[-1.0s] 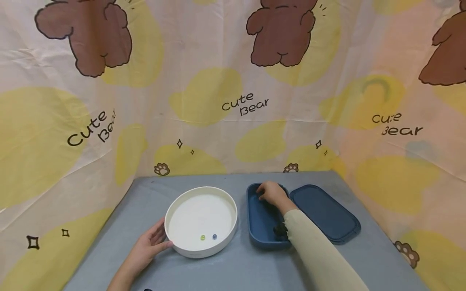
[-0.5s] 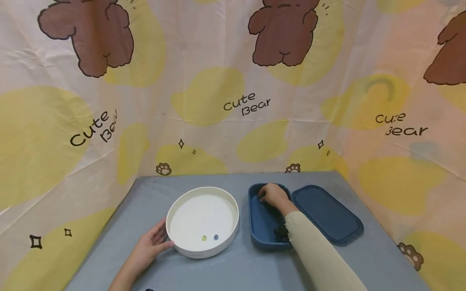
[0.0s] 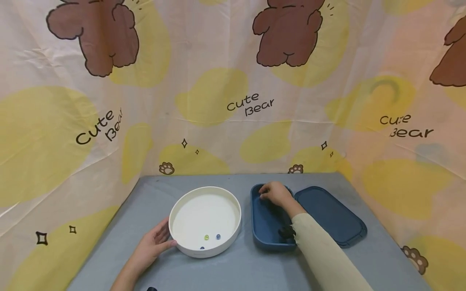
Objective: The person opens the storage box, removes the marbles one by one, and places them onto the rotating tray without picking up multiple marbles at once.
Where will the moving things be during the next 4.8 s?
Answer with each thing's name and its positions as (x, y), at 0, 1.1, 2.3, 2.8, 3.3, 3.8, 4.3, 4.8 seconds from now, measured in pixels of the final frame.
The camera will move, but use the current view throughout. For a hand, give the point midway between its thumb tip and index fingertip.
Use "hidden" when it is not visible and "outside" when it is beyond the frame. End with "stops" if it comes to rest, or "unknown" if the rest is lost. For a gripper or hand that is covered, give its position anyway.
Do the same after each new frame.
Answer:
grey glass marble: (261, 196) (229, 187) (201, 242) stops
right hand: (257, 195) (224, 187) (217, 190) (237, 189) (256, 190) (267, 190) (273, 195) (273, 197)

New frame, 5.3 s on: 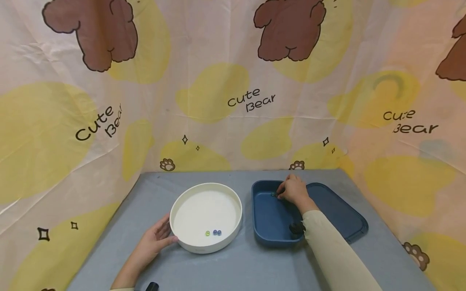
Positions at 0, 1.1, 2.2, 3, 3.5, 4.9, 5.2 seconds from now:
brownish glass marble: (277, 196) (279, 185) (250, 186) (226, 194) (217, 200) (219, 228) (219, 228)
right hand: (276, 196) (276, 185) (247, 184) (223, 193) (216, 200) (278, 192) (278, 193)

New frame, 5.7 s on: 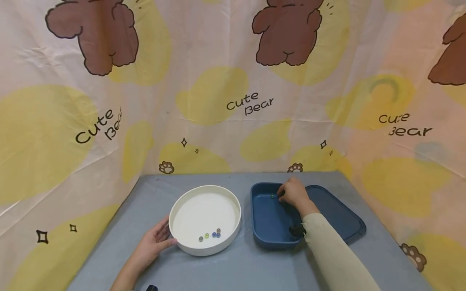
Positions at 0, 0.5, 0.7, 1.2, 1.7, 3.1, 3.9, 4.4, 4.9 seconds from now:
olive green glass marble: hidden (280, 196) (278, 195) (277, 191) (273, 186) (222, 195) (209, 198) (209, 224) (209, 224)
right hand: (277, 199) (278, 199) (277, 199) (275, 191) (270, 187) (221, 195) (205, 199) (224, 190) (254, 186)

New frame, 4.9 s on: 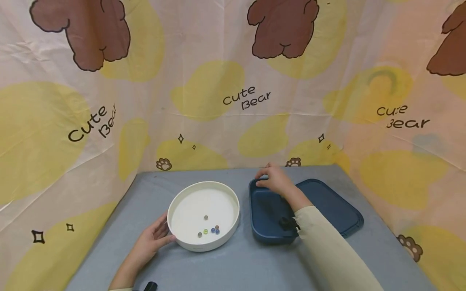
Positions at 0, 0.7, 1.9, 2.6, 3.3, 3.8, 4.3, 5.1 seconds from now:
pale green glass marble: hidden hidden (276, 195) (276, 188) (271, 180) (263, 180) (249, 184) (218, 190)
right hand: (252, 182) (271, 186) (275, 194) (275, 187) (271, 180) (262, 180) (251, 183) (224, 187)

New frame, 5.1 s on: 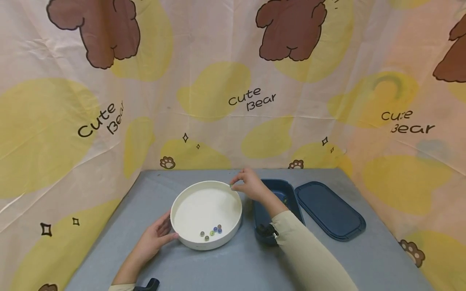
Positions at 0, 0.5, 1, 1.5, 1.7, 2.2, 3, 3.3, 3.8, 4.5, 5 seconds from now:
pale green glass marble: (232, 186) (213, 190) (208, 233) stops
right hand: (228, 187) (210, 191) (210, 190) (239, 182) (250, 181) (270, 184) (285, 201) (284, 201) (284, 204) (285, 206) (283, 202)

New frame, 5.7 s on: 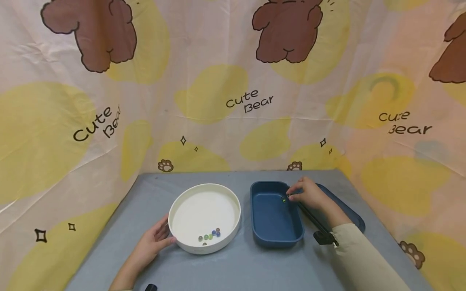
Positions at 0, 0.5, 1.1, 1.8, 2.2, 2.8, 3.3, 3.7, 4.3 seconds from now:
smoky glass marble: (288, 196) (279, 187) (250, 188) (212, 194) (189, 222) stops
right hand: (286, 197) (276, 189) (249, 186) (215, 192) (205, 196) (242, 184) (273, 190) (281, 197) (282, 201)

